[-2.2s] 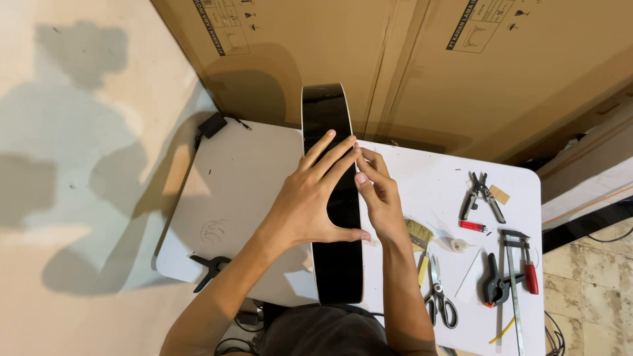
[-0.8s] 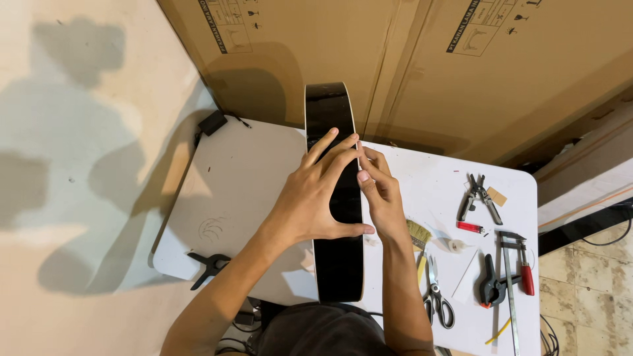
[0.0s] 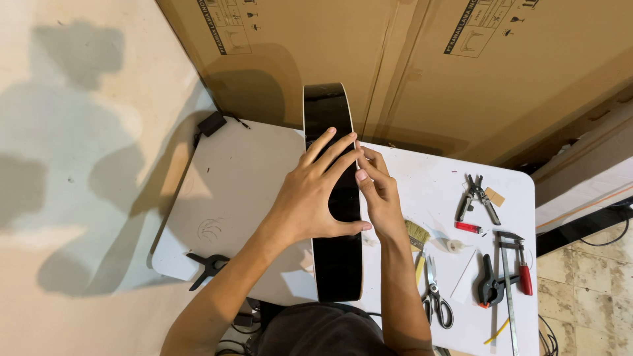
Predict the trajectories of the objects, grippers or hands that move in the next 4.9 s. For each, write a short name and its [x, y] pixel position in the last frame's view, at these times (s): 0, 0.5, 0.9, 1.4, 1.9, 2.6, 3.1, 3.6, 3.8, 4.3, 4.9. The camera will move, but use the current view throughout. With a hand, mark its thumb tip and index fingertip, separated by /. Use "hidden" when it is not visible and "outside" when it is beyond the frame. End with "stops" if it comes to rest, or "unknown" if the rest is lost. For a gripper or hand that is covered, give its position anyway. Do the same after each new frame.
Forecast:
black guitar with white binding: [333, 192] [334, 194] [334, 194] [338, 189] [339, 190] [336, 201] stops
small white glue bottle with long thin nozzle: [369, 240] [369, 240] [369, 240] [369, 240] [369, 240] [405, 237] [437, 260] [410, 316] [379, 241] [381, 262] [410, 303]
right hand: [358, 170]/[355, 143] [357, 171]/[355, 145] [396, 172]/[373, 153] [429, 251]/[425, 245] [389, 262]/[394, 254] [391, 220]/[392, 212] [442, 197]/[435, 170] [395, 183]/[402, 166] [355, 174]/[373, 161] [401, 174]/[401, 154] [393, 181]/[394, 165]

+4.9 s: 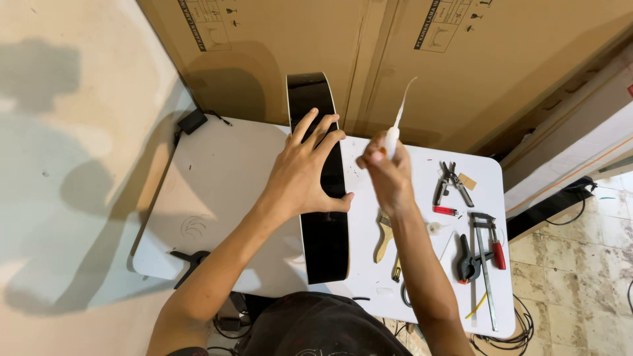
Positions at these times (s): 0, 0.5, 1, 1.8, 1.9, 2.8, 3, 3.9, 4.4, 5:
small white glue bottle with long thin nozzle: [391, 141] [359, 140] [361, 141] [421, 149] [418, 148] [417, 137] [417, 138] [417, 136] [414, 136] [420, 135]
right hand: [373, 153]/[374, 140] [338, 154]/[351, 142] [340, 152]/[352, 140] [432, 150]/[421, 140] [427, 146]/[418, 136] [422, 137]/[417, 128] stops

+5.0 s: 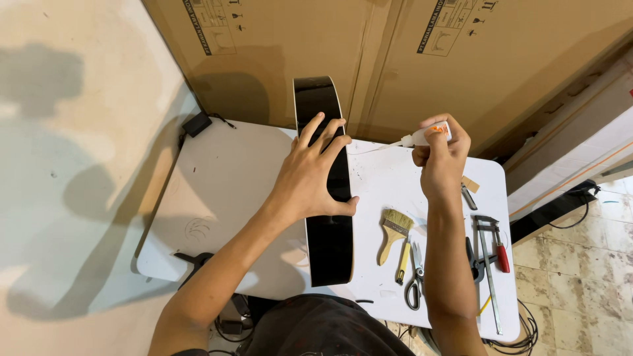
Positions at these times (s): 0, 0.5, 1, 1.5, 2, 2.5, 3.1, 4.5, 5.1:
small white glue bottle with long thin nozzle: [428, 135] [429, 136] [464, 138] [380, 211] [366, 225] [365, 226] hidden hidden hidden
right hand: [428, 136]/[421, 129] [428, 135]/[422, 129] [468, 139]/[468, 131] [374, 210]/[380, 207] [361, 225]/[366, 224] [382, 239]/[387, 220] [353, 208]/[355, 159] [345, 181]/[343, 156] [345, 180]/[342, 156]

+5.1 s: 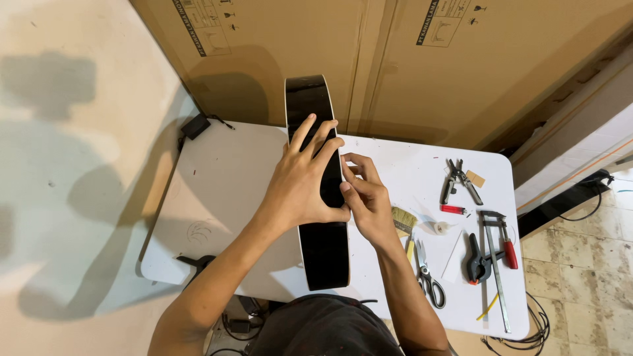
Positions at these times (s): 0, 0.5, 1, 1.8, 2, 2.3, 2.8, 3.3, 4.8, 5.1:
black guitar with white binding: [318, 182] [319, 181] [319, 180] [319, 178] [319, 175] [318, 171] [319, 162] [320, 161] [318, 169] [317, 175]
left hand: [342, 208]/[342, 146] [344, 208]/[340, 148] [344, 207]/[340, 152] [345, 206]/[340, 146] [344, 206]/[339, 145] [343, 207]/[339, 145] [348, 207]/[336, 147] [349, 209]/[338, 148] [298, 189]/[285, 145] [304, 262]/[305, 218]
right hand: [342, 183]/[339, 158] [344, 182]/[341, 156] [345, 181]/[341, 154] [345, 181]/[341, 154] [345, 180]/[342, 153] [345, 182]/[341, 154] [346, 177]/[335, 157] [347, 177]/[335, 160] [354, 231]/[345, 187] [337, 258]/[346, 207]

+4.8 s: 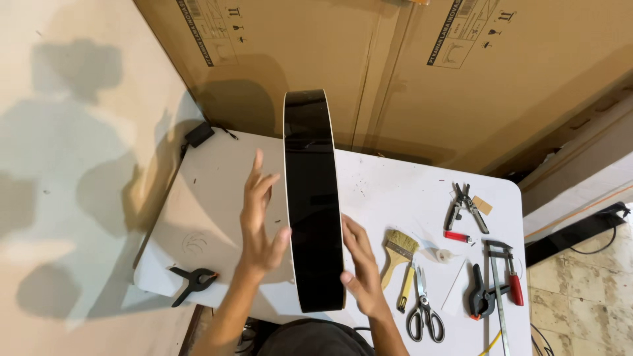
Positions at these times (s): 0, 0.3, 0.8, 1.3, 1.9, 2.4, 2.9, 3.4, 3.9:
black guitar with white binding: [314, 201] [314, 204] [307, 222] [311, 225] [308, 225] [306, 225] [310, 219] stops
left hand: [288, 227]/[279, 176] [293, 298]/[299, 247] [295, 292]/[283, 228] [293, 266]/[287, 207] [305, 250]/[299, 199] [334, 237]/[338, 197] [343, 244]/[343, 193] [344, 228]/[345, 187] [342, 223]/[342, 182]
right hand: [346, 273]/[341, 221] [329, 296]/[342, 239] [311, 277]/[328, 227] [345, 245]/[342, 216] [339, 249]/[337, 225] [334, 263]/[332, 232] [338, 282]/[343, 230] [343, 274]/[343, 237] [346, 268]/[342, 235]

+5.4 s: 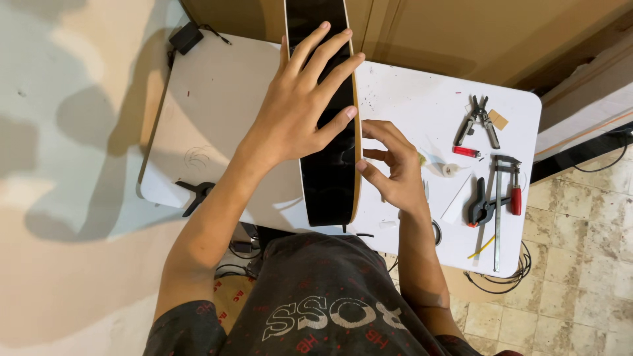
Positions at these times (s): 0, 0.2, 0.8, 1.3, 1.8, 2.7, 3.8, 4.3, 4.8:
left hand: [358, 107]/[363, 58] [357, 109]/[364, 59] [356, 122]/[363, 72] [355, 125]/[361, 77] [353, 131]/[361, 83] [348, 129]/[356, 83] [351, 128]/[360, 80] [352, 121]/[358, 73] [349, 104]/[354, 53]
right hand: [357, 160]/[355, 127] [357, 161]/[355, 127] [354, 175]/[355, 139] [352, 179]/[355, 141] [350, 185]/[352, 145] [347, 186]/[350, 144] [348, 182]/[352, 139] [349, 175]/[351, 135] [349, 161]/[350, 122]

